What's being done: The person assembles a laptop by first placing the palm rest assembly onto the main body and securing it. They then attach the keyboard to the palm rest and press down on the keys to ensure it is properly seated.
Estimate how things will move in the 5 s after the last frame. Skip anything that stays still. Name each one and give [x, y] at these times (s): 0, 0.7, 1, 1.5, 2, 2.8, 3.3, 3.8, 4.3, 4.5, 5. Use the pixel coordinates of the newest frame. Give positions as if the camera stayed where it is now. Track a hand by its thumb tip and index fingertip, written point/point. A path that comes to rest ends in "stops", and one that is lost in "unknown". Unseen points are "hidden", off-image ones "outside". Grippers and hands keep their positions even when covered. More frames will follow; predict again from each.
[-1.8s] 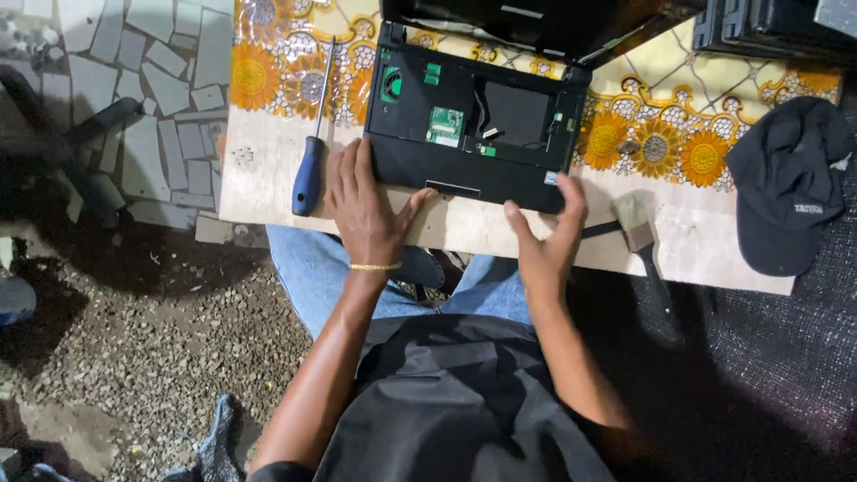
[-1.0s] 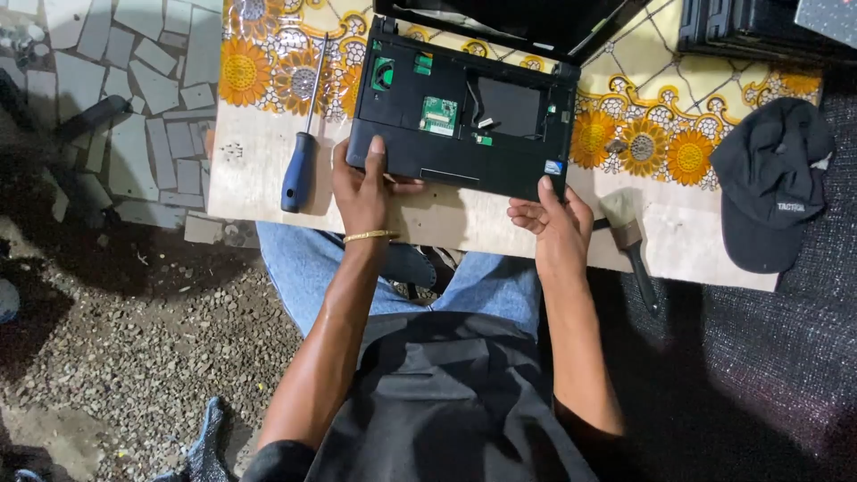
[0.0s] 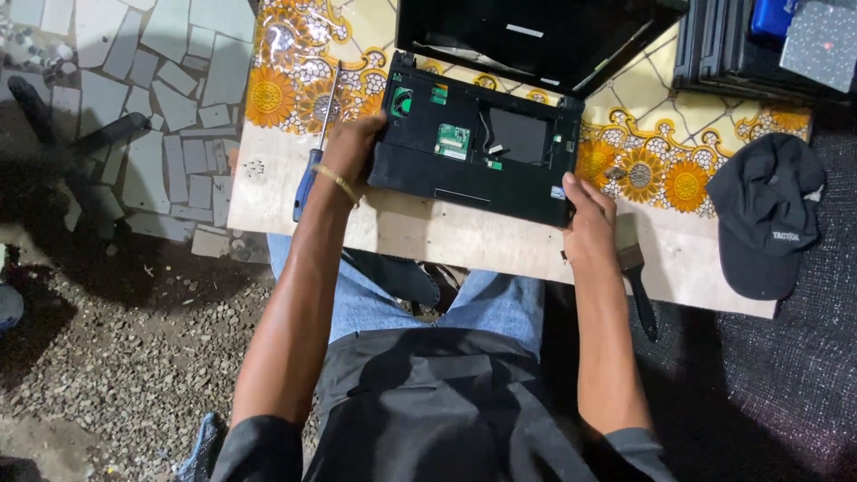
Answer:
black netbook laptop: [482, 107] [483, 111] [483, 124] [482, 135] [484, 136] [481, 154] [485, 133] [484, 128] [484, 130] [483, 132] [483, 138]
black plastic cover panel: hidden hidden hidden [522, 19] [522, 19] [522, 19] [517, 7] outside outside [614, 69] [644, 128]
left hand: [410, 123]/[407, 131] [394, 102]/[394, 117] [391, 127]/[385, 153] [386, 215]/[375, 188] [388, 223]/[387, 205] [391, 219]/[389, 203] [392, 225]/[389, 205] stops
right hand: [563, 167]/[574, 178] [576, 159]/[564, 183] [564, 207]/[566, 205] [551, 227]/[566, 218] [609, 192]/[623, 175] [592, 131]/[609, 132] [615, 64]/[646, 38] [600, 19]/[584, 14] [587, 53]/[595, 36] [625, 82]/[639, 77] [712, 193]/[688, 180]

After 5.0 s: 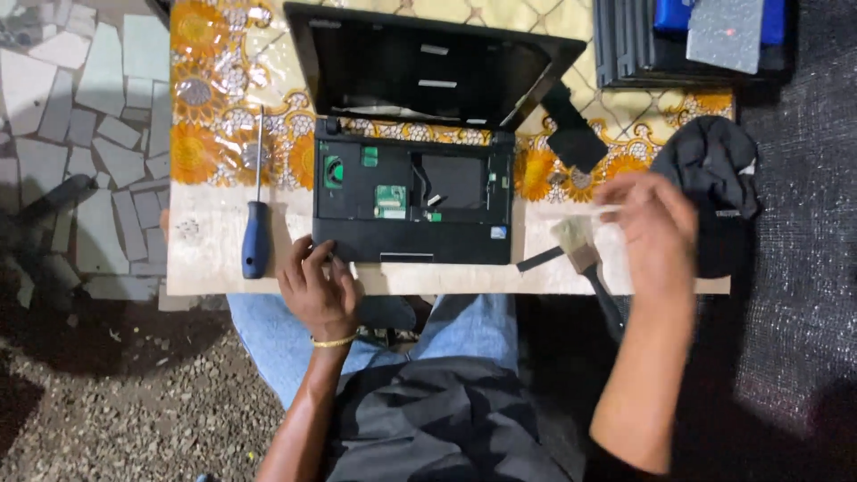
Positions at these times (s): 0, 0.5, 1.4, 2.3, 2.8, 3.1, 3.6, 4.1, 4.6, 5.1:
black laptop keyboard with silver back: [726, 27] [726, 27] [770, 20] [484, 295] [429, 237] [421, 260] [449, 278] [345, 268] [380, 283] [378, 292]
left hand: [340, 262]/[332, 242] [336, 254]/[333, 240] [338, 256]/[333, 242] [409, 310]/[408, 293] [360, 286]/[353, 284] [345, 281]/[345, 287] [439, 346]/[439, 340] [403, 311]/[402, 326] [325, 294]/[322, 288] [295, 295]/[288, 297]
right hand: [641, 187]/[620, 175] [539, 433]/[500, 403] [734, 69]/[721, 65] [629, 292]/[604, 213] [552, 233]/[540, 209] [534, 248]/[537, 227] [487, 203]/[479, 193] [444, 296]/[444, 272] [486, 287]/[484, 278] [472, 277]/[479, 272]

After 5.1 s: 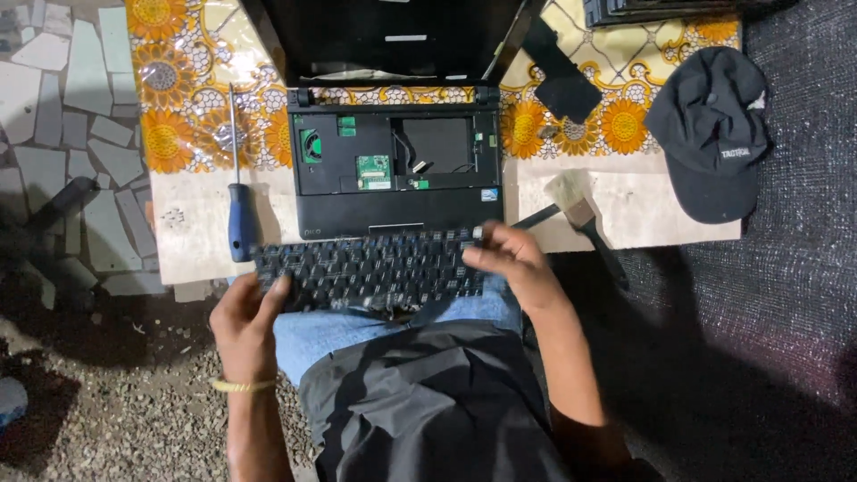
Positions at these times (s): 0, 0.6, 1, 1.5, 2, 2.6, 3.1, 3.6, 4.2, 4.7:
black laptop keyboard with silver back: [368, 269] [406, 140] [401, 149] [402, 150] [402, 149] [404, 181] [399, 148] stops
left hand: [287, 279]/[280, 281] [324, 152]/[270, 104] [321, 156]/[288, 113] [321, 156]/[286, 114] [319, 159]/[284, 115] [309, 194]/[279, 165] [313, 161]/[283, 118] [326, 164]/[307, 133] [306, 178]/[289, 151] [294, 143]/[285, 108]
right hand: [464, 247]/[471, 242] [509, 124]/[517, 109] [501, 138]/[511, 120] [504, 141]/[510, 130] [504, 142]/[506, 136] [512, 177]/[514, 175] [500, 136]/[506, 128] [491, 139]/[504, 118] [498, 141]/[507, 121] [503, 148]/[511, 125]

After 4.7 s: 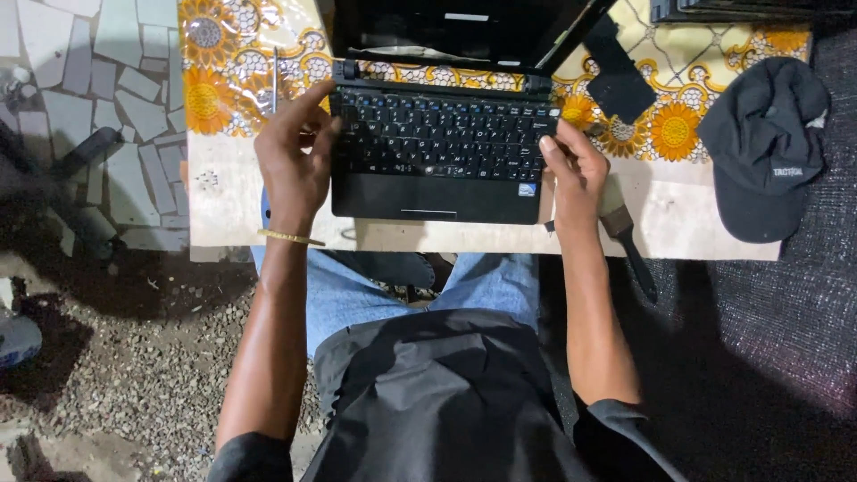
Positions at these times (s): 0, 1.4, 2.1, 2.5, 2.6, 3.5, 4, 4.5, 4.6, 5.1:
black spacebar keycap: [550, 225] [550, 225] [550, 225] [550, 225] [550, 225] [550, 225] [579, 220] [576, 220] [576, 211] [574, 219]
black-handled paintbrush: [623, 236] [623, 236] [623, 236] [623, 236] [623, 236] [623, 236] [623, 236] [623, 236] [623, 236] [647, 198]
left hand: [332, 119]/[328, 82] [347, 133]/[353, 94] [414, 137]/[393, 96] [384, 136]/[362, 107] [388, 137]/[367, 111] [387, 142]/[371, 120] [382, 141]/[372, 123] [381, 141]/[373, 127] stops
right hand: [544, 142]/[554, 119] [524, 146]/[533, 110] [483, 171]/[517, 121] [483, 165]/[517, 118] [486, 159]/[517, 114] [551, 204]/[555, 190] [546, 224]/[561, 217] [545, 240]/[554, 233] [551, 240]/[555, 227] [570, 216]/[574, 204]

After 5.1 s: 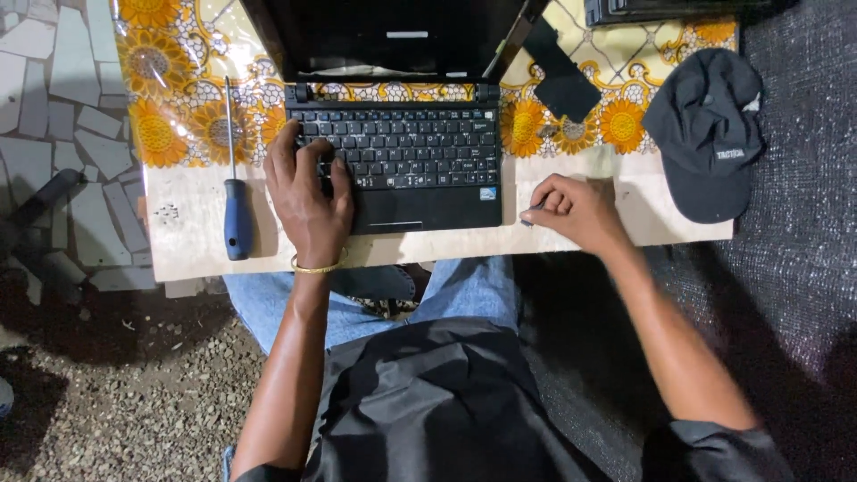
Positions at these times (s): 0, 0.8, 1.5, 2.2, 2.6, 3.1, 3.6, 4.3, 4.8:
black spacebar keycap: [530, 217] [524, 189] [402, 215] [405, 233] [408, 240] [400, 200] [399, 177] [412, 217] [420, 227]
left hand: [339, 161]/[330, 148] [359, 264]/[369, 251] [364, 227]/[362, 217] [371, 243]/[368, 228] [376, 250]/[373, 239] [367, 203]/[367, 192] [373, 186]/[374, 178] [416, 236]/[420, 236] [414, 240]/[422, 228]
right hand: [533, 215]/[536, 202] [526, 202]/[535, 193] [435, 215]/[437, 193] [440, 238]/[444, 218] [440, 239]/[443, 224] [428, 197]/[429, 186] [429, 170]/[426, 161] [409, 204]/[413, 174] [416, 207]/[411, 195]

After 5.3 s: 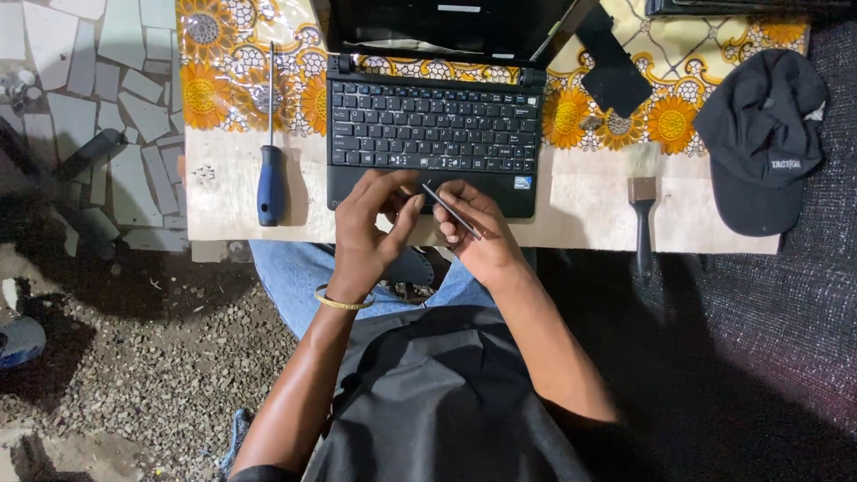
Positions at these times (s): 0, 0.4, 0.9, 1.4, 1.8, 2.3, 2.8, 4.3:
black spacebar keycap: [451, 210] [455, 212] [443, 214] [427, 201] [426, 184] [423, 160] [424, 154] [438, 165]
left hand: [417, 197]/[419, 174] [421, 195]/[420, 184] [410, 206]/[406, 201] [402, 202]/[401, 189] [404, 189]/[406, 174] [400, 165]/[401, 145] [411, 164]/[415, 149] [415, 169]/[417, 158]
right hand: [446, 194]/[441, 193] [446, 195]/[441, 194] [462, 190]/[439, 203] [454, 197]/[447, 195] [452, 181]/[446, 181] [448, 158]/[448, 151] [438, 143]/[440, 144] [458, 171]/[457, 152]

